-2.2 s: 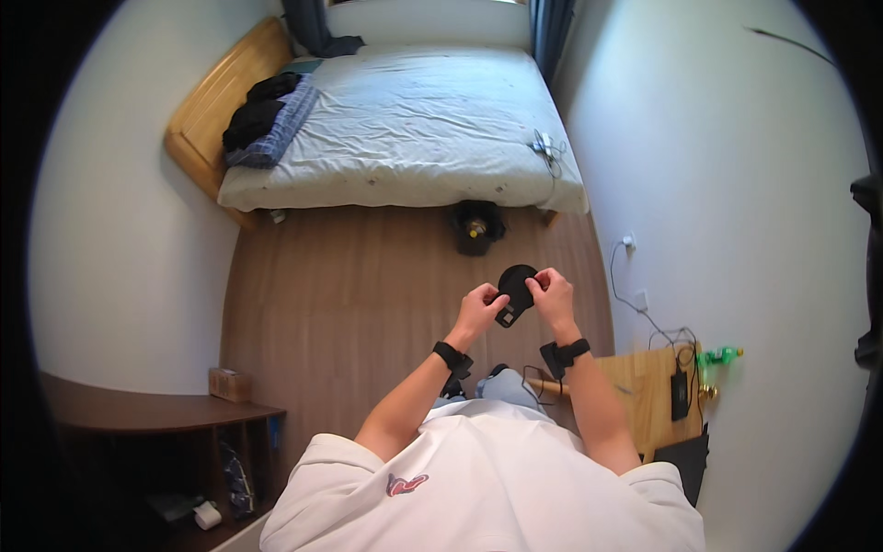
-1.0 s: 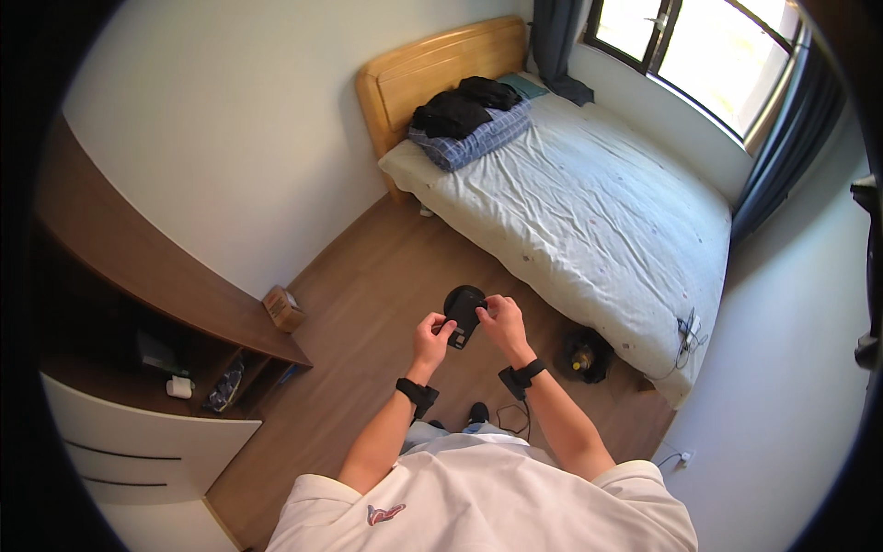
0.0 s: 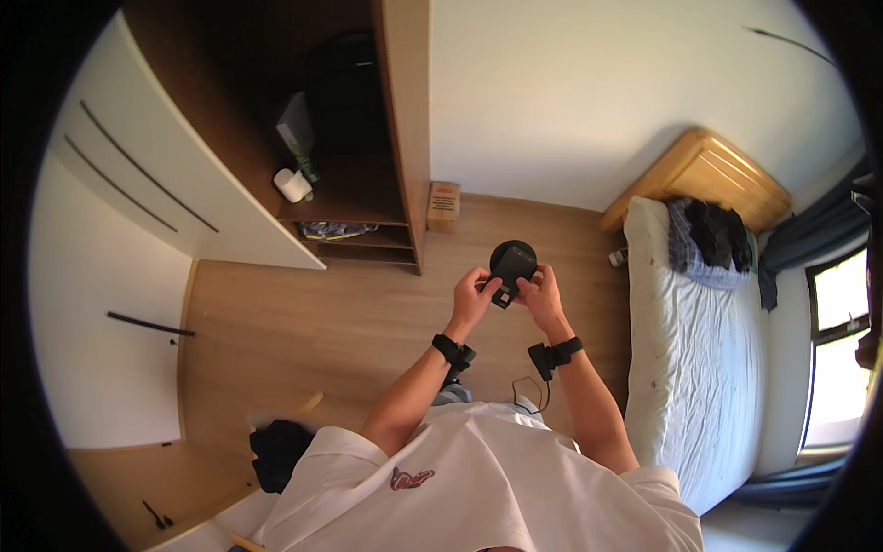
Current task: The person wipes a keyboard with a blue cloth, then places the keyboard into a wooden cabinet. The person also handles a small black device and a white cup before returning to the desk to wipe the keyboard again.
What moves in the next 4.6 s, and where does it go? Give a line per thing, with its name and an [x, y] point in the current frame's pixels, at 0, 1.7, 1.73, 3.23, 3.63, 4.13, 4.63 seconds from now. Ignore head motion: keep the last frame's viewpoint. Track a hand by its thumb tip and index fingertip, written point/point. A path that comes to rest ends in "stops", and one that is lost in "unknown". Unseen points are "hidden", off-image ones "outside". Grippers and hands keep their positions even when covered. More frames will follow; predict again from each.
small round black device: [510, 270] [356, 208] [358, 207] [396, 191] [383, 199] [391, 194] [390, 185]
left hand: [499, 278]/[491, 281] [349, 218]/[343, 219] [350, 217]/[344, 217] [384, 200]/[385, 197] [374, 211]/[375, 209] [383, 206]/[384, 202] [381, 197]/[381, 192]
right hand: [519, 279]/[529, 266] [364, 212]/[372, 199] [365, 210]/[373, 199] [396, 209]/[398, 205] [386, 215]/[389, 214] [387, 216]/[396, 206] [386, 211]/[397, 200]

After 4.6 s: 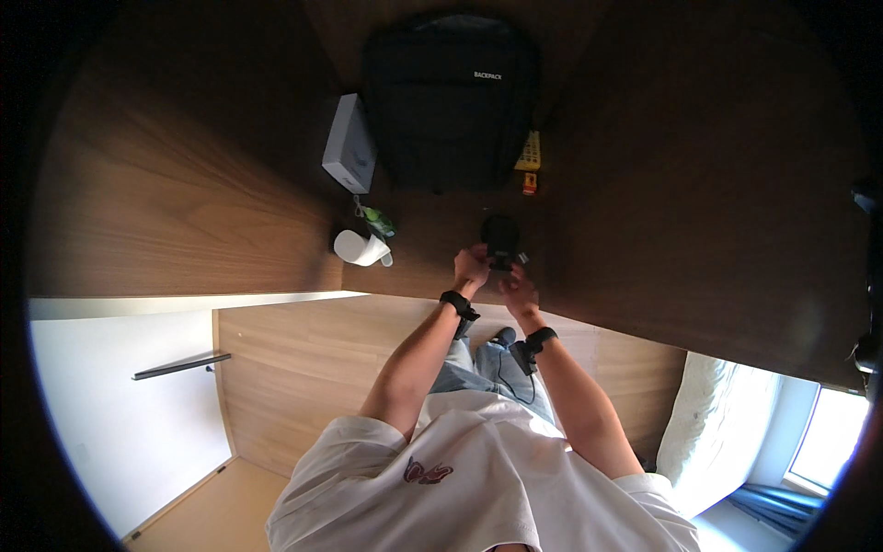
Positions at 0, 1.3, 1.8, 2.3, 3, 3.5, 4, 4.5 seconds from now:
small round black device: [499, 240] [532, 196] [537, 193] [555, 166] [550, 158] [542, 154] [546, 150] hidden
left hand: [488, 256]/[485, 246] [511, 215]/[514, 208] [522, 220]/[521, 212] [494, 231]/[495, 225] [537, 196]/[538, 188] [532, 196]/[537, 188] [491, 239]/[494, 226] [565, 359]/[571, 349]
right hand: [499, 281]/[510, 262] [524, 223]/[531, 219] [536, 228]/[543, 220] [553, 196]/[557, 190] [548, 192]/[559, 185] [535, 194]/[550, 182] [514, 281]/[517, 268] [612, 449]/[608, 429]

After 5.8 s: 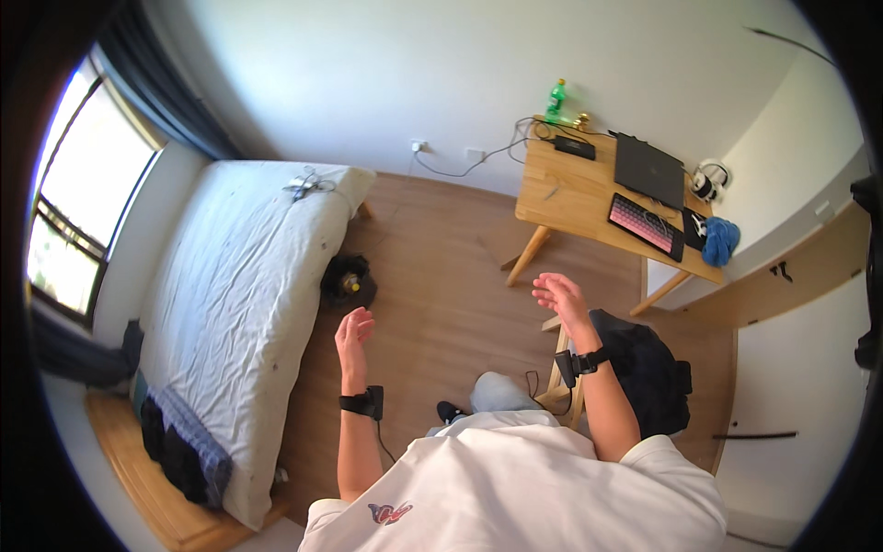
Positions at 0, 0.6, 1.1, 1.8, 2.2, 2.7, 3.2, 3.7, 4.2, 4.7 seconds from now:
thin metal tool: [552, 192] [552, 192] [552, 192] [552, 192] [552, 192] [559, 191] [569, 178] [556, 190] [569, 224] [562, 338]
left hand: [352, 315]/[364, 309] [437, 197]/[444, 203] [515, 187]/[516, 190] [546, 212]/[541, 208] [545, 211]/[540, 208] [550, 208]/[546, 206] [563, 191]/[563, 192] [553, 205]/[556, 205] [562, 239]/[567, 242] [551, 341]/[559, 345]
right hand: [550, 278]/[540, 277] [604, 243]/[597, 243] [622, 239]/[618, 240] [626, 250]/[624, 251] [603, 231]/[601, 232] [560, 214]/[559, 217] [568, 189]/[565, 192] [558, 206]/[556, 208] [568, 243]/[567, 244] [555, 348]/[557, 346]

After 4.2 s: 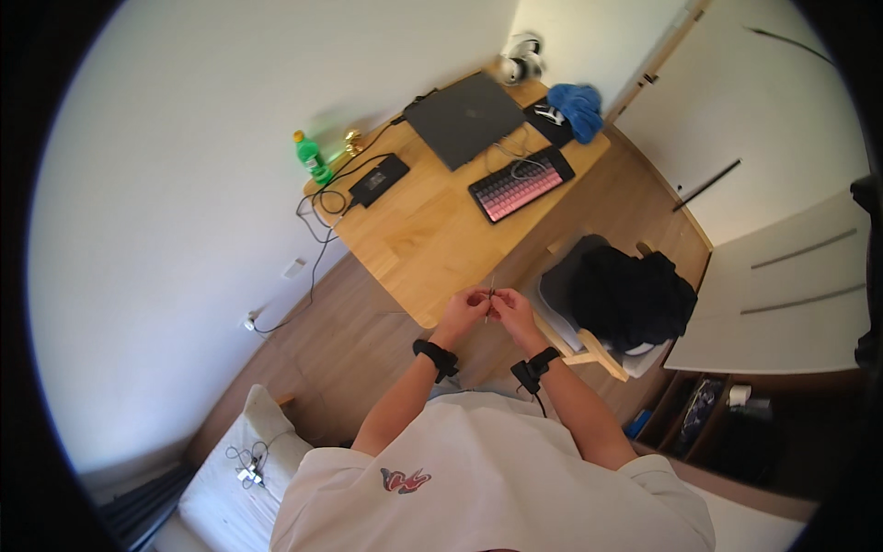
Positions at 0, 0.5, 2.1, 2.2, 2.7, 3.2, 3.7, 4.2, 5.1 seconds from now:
thin metal tool: [490, 298] [592, 392] [711, 428] [715, 420] [723, 397] [726, 388] [718, 383] hidden hidden
left hand: [487, 302]/[489, 295] [575, 386]/[581, 378] [695, 424]/[695, 422] [700, 415]/[700, 414] [710, 395]/[709, 394] [720, 375]/[719, 374] [710, 371]/[708, 371] [716, 396]/[714, 389] [718, 357]/[713, 350]
right hand: [494, 296]/[490, 294] [583, 385]/[580, 380] [701, 426]/[698, 423] [705, 418]/[703, 416] [708, 396]/[706, 394] [717, 388]/[714, 388] [708, 387]/[707, 388] stops

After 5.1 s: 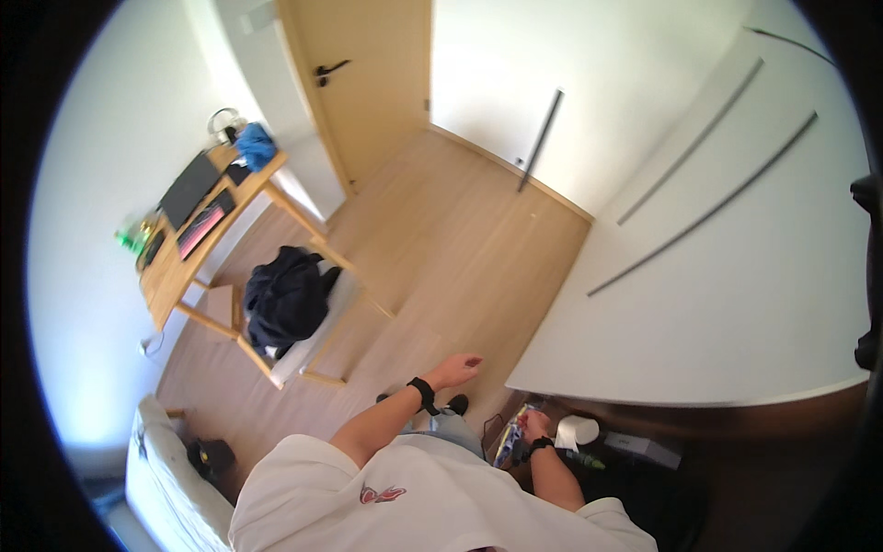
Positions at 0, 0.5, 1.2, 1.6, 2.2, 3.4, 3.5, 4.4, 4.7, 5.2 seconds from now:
left hand: [476, 371]/[479, 360] [360, 360]/[364, 348] [217, 390]/[218, 382] [177, 374]/[178, 369] [165, 347]/[168, 343] [163, 273]/[164, 269] [165, 269]/[166, 265] [193, 260]/[190, 258] [195, 254]/[194, 256] [195, 260]/[197, 258]
right hand: [526, 410]/[525, 411] [474, 346]/[477, 343] [214, 338]/[215, 334] [186, 320]/[188, 317] [176, 303]/[178, 301] [198, 227]/[204, 226] [204, 225]/[209, 224] [238, 204]/[253, 198] [246, 204]/[264, 196] [246, 204]/[264, 207]

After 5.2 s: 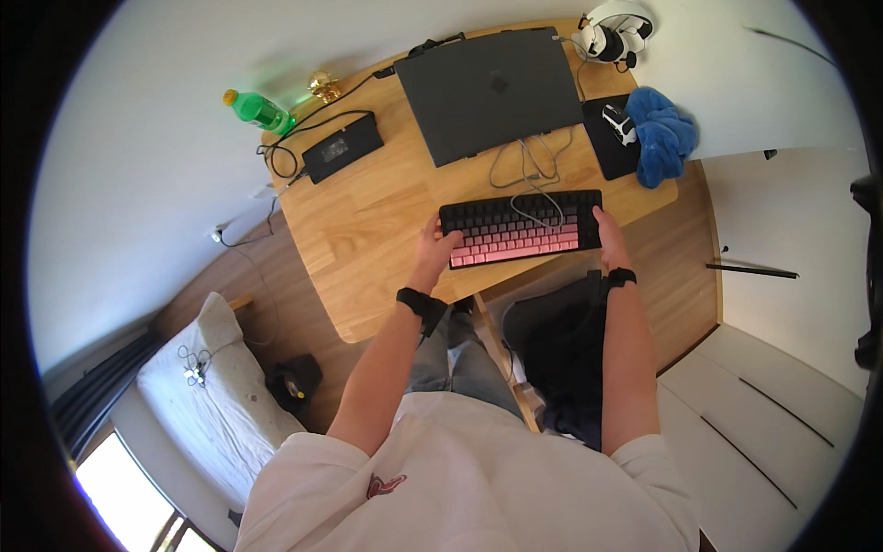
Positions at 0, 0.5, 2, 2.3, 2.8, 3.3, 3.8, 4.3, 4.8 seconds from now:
black and pink keyboard: [521, 229] [504, 271] [411, 234] stops
blue cloth: [662, 135] [662, 135] [662, 135] [662, 135] [662, 135] [662, 135] [662, 135] [647, 132] [642, 129]
left hand: [457, 233]/[443, 212] [434, 268]/[423, 244] [346, 257]/[333, 242] [349, 256]/[334, 242] [374, 223]/[352, 196] [477, 179]/[464, 139] [545, 158]/[537, 123] [491, 171]/[478, 140] [468, 182]/[458, 151]
right hand: [595, 207]/[599, 211] [578, 246]/[582, 249] [493, 206]/[500, 190] [483, 213]/[499, 195] [555, 197]/[570, 181] [639, 179]/[654, 169] [664, 153]/[688, 139] [659, 146]/[664, 138] [703, 137]/[712, 127]

